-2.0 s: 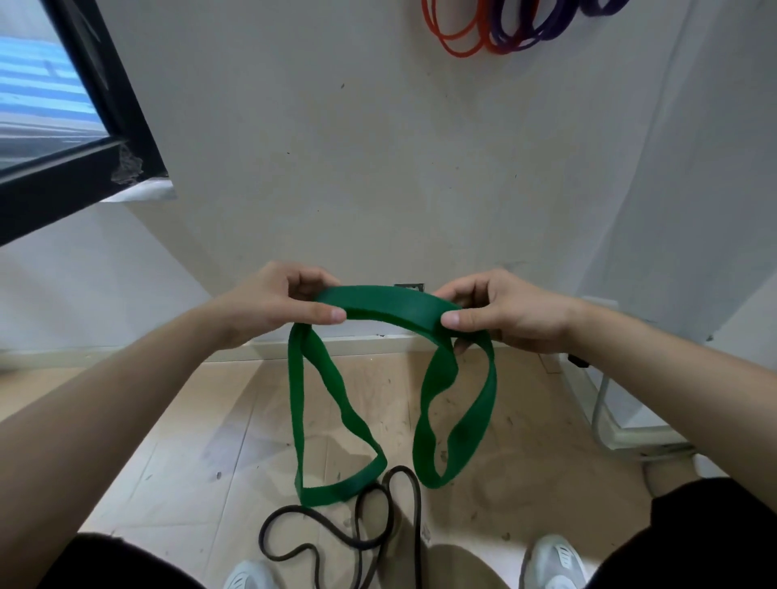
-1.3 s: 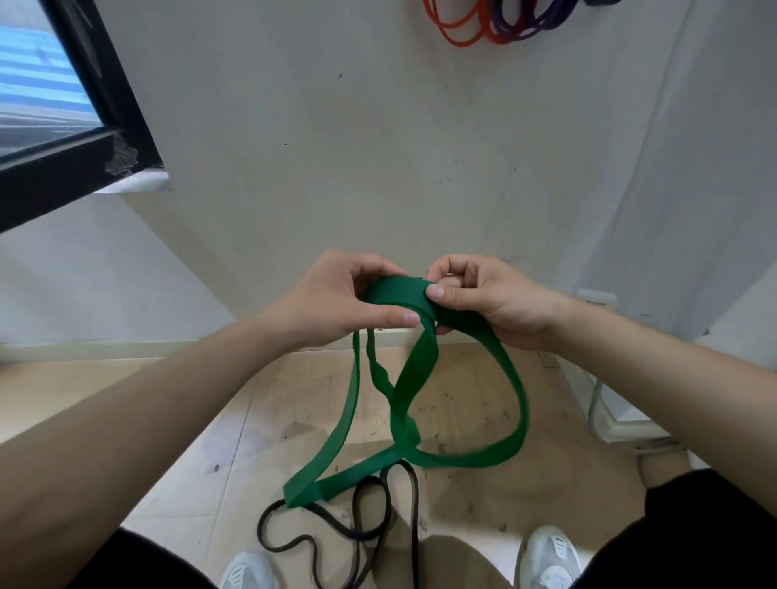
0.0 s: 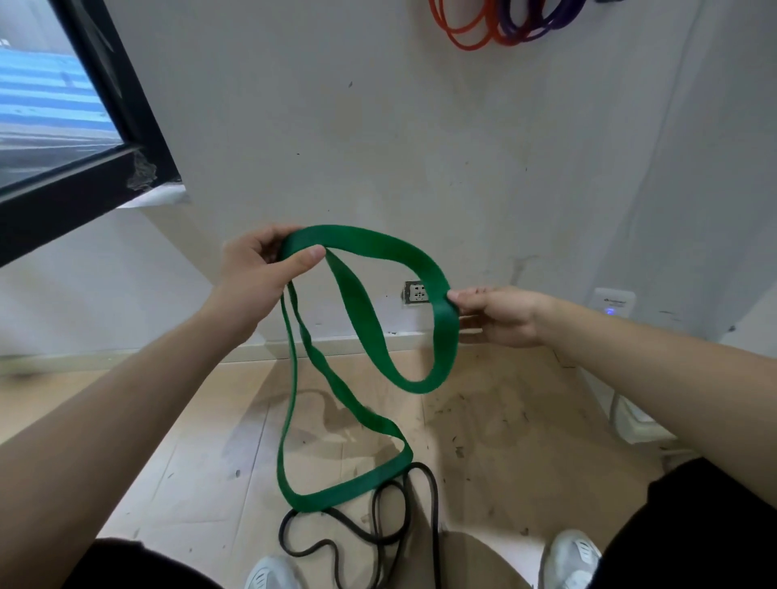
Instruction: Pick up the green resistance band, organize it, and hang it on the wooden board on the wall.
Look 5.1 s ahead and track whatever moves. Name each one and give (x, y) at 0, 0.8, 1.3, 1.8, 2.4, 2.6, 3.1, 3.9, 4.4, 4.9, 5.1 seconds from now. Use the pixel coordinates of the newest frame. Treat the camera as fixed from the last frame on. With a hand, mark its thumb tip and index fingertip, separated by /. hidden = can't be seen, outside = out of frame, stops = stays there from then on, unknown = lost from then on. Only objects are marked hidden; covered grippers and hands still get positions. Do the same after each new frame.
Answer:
green resistance band: (350, 291) (362, 264) (392, 345) (405, 289) (453, 289) (459, 285) (449, 246) (445, 256) (468, 247) (455, 269) (454, 265)
left hand: (320, 250)/(314, 232) (334, 252)/(327, 235) (395, 299)/(390, 268) (427, 314)/(422, 280) (437, 341)/(429, 319) (420, 318)/(417, 297) (461, 272)/(456, 255) (433, 326)/(437, 296) (467, 274)/(463, 253) (452, 317)/(447, 288) (435, 306)/(439, 279)
right hand: (446, 298)/(442, 308) (489, 307)/(480, 289) (406, 315)/(400, 264) (437, 285)/(425, 269) (537, 247)/(525, 232) (545, 288)/(535, 268) (478, 326)/(460, 293) (463, 252)/(454, 229) (484, 291)/(474, 265) (476, 273)/(463, 243) (473, 278)/(451, 242)

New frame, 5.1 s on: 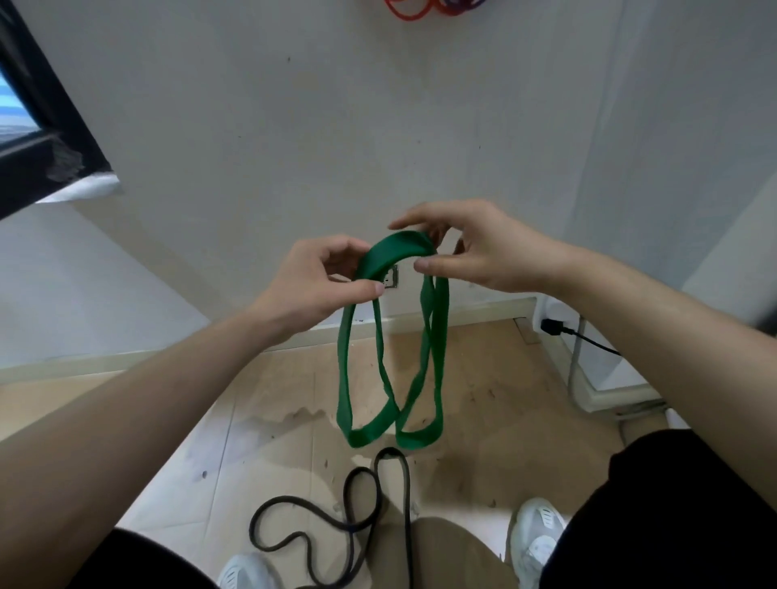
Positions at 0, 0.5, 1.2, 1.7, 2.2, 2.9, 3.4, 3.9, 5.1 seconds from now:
green resistance band: (396, 248) (406, 286) (410, 272) (394, 282) (396, 294) (395, 276) (376, 323) (382, 288) (386, 311)
left hand: (380, 291)/(382, 263) (430, 307)/(421, 263) (421, 300)/(413, 274) (416, 305)/(411, 272) (408, 333)/(407, 302) (397, 304)/(398, 258) (388, 346)/(398, 301) (387, 334)/(381, 309) (372, 326)/(374, 311)
right hand: (414, 261)/(391, 224) (431, 248)/(411, 230) (506, 206)/(493, 182) (431, 317)/(410, 252) (417, 287)/(410, 263) (459, 292)/(459, 281) (383, 348)/(376, 312) (397, 293)/(398, 278) (405, 321)/(395, 300)

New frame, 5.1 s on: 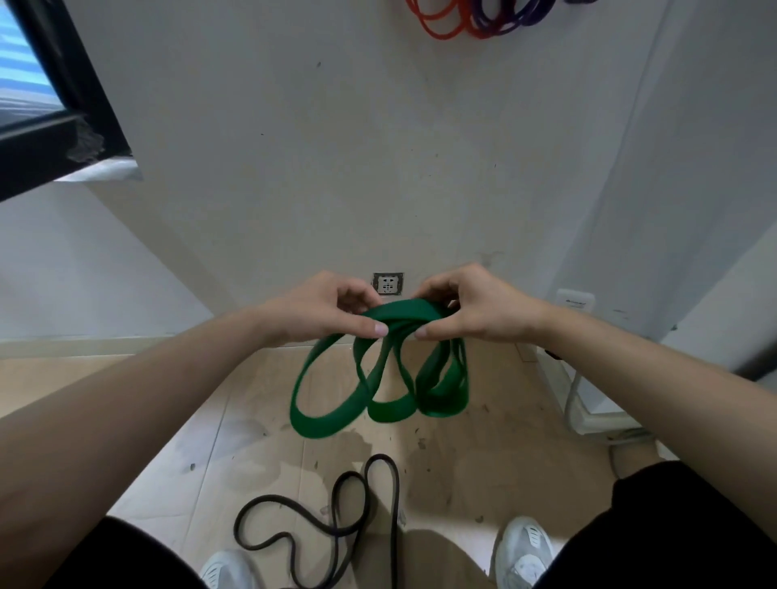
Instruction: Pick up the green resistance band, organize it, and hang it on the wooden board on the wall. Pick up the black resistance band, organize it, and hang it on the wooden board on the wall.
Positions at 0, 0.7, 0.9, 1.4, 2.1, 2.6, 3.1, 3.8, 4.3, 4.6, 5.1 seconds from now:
green resistance band: (398, 318) (416, 260) (416, 227) outside outside outside outside (371, 18) stops
black resistance band: (336, 531) (336, 531) (336, 531) (336, 531) (336, 531) (336, 531) (336, 531) (336, 531) (336, 531) (336, 531) (357, 469)
left hand: (384, 332)/(386, 317) (403, 285)/(390, 253) (397, 240)/(387, 216) outside outside outside outside (351, 258)/(354, 244) (344, 481)/(352, 475) outside/(336, 558) (331, 570)/(340, 554)
right hand: (416, 329)/(407, 307) (453, 292)/(446, 255) (454, 269)/(449, 227) outside outside outside outside (399, 256)/(393, 244) (410, 488)/(407, 480) (400, 587)/(389, 553) (413, 587)/(409, 583)

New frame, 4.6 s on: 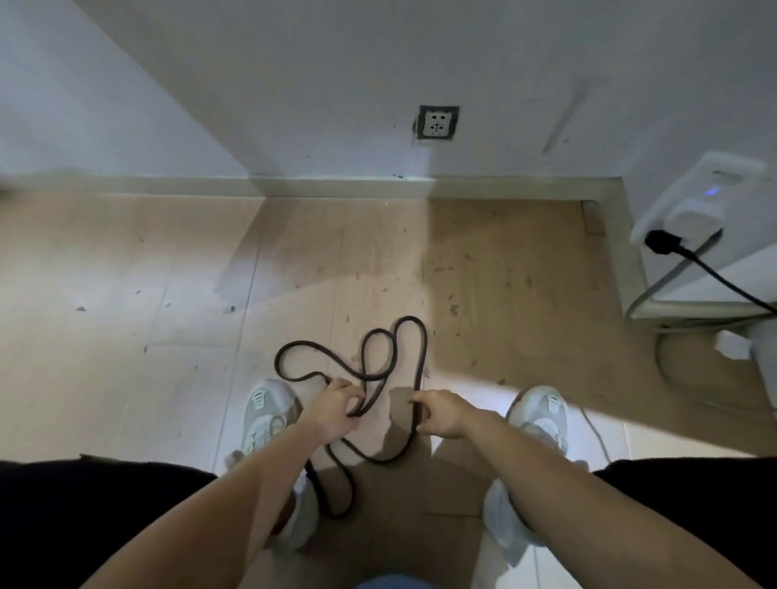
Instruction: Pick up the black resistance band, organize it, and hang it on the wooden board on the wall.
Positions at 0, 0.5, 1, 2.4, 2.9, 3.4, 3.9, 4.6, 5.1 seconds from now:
black resistance band: (368, 403) (372, 399) (387, 367) (454, 371) (454, 302) (440, 304) (416, 302) (381, 233) (435, 247)
left hand: (356, 424)/(363, 399) (359, 408)/(368, 396) (401, 274)/(401, 257) outside (440, 134)/(440, 105) (410, 88)/(416, 95) (381, 101)/(384, 126) outside (316, 126)/(316, 71)
right hand: (419, 429)/(411, 401) (430, 428)/(427, 423) (411, 306)/(435, 257) outside (491, 138)/(488, 120) (452, 125)/(441, 125) (416, 112)/(391, 136) (389, 84)/(388, 142) (437, 62)/(431, 108)

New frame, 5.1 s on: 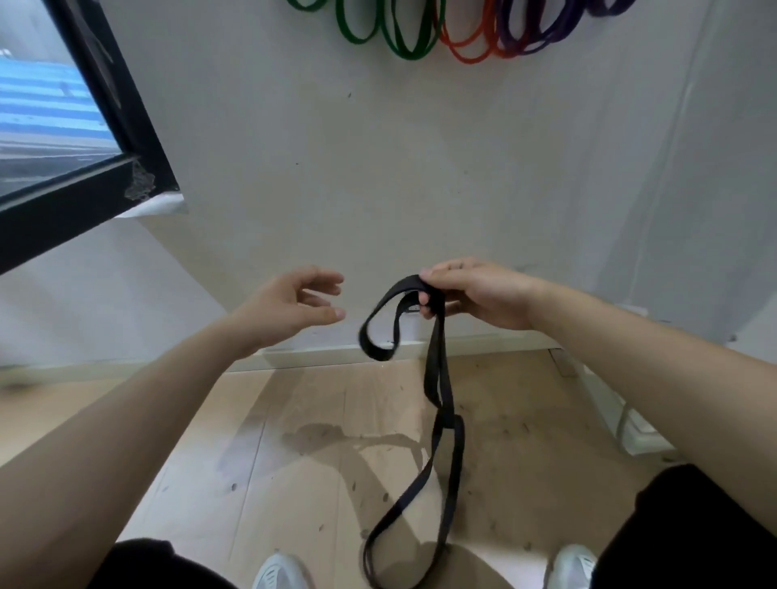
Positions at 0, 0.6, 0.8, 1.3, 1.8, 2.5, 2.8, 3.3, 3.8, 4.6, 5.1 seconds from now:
black resistance band: (437, 389) (464, 384) (475, 382) (460, 371) (488, 351) (484, 316) (478, 322) (466, 321) (479, 317) (484, 319) (452, 336)
left hand: (345, 315)/(343, 284) (444, 294)/(438, 284) (464, 299)/(451, 288) (424, 239)/(431, 234) (334, 240)/(345, 240) (422, 310)/(418, 297) (456, 272)/(448, 248) (411, 227)/(414, 214) (368, 249)/(374, 239) (453, 304)/(454, 284) (431, 257)/(434, 245)
right hand: (421, 276)/(421, 300) (446, 275)/(442, 301) (451, 272)/(441, 298) (453, 263)/(445, 301) (477, 271)/(487, 300) (469, 226)/(471, 249) (451, 248)/(454, 273) (454, 268)/(449, 307) (473, 256)/(476, 279) (463, 239)/(454, 268) (453, 263)/(448, 292)

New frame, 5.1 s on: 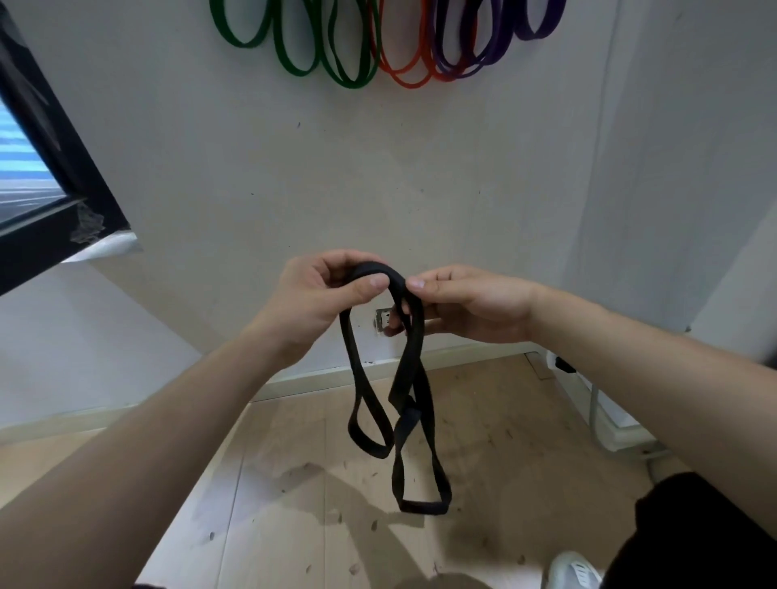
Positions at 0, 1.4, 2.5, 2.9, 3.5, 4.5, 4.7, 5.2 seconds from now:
black resistance band: (410, 358) (415, 350) (373, 331) (369, 350) (374, 315) (413, 359) (388, 359) (381, 331)
left hand: (381, 282)/(385, 269) (394, 288)/(396, 273) (345, 263)/(350, 256) (354, 256)/(356, 255) (313, 244)/(311, 245) (379, 308)/(379, 300) (374, 307)/(375, 301) (341, 290)/(345, 288)
right hand: (404, 286)/(403, 314) (401, 287)/(402, 316) (416, 308)/(415, 314) (383, 306)/(366, 331) (375, 313)/(396, 334) (403, 307)/(385, 317) (420, 322)/(403, 304) (417, 328)/(405, 331)

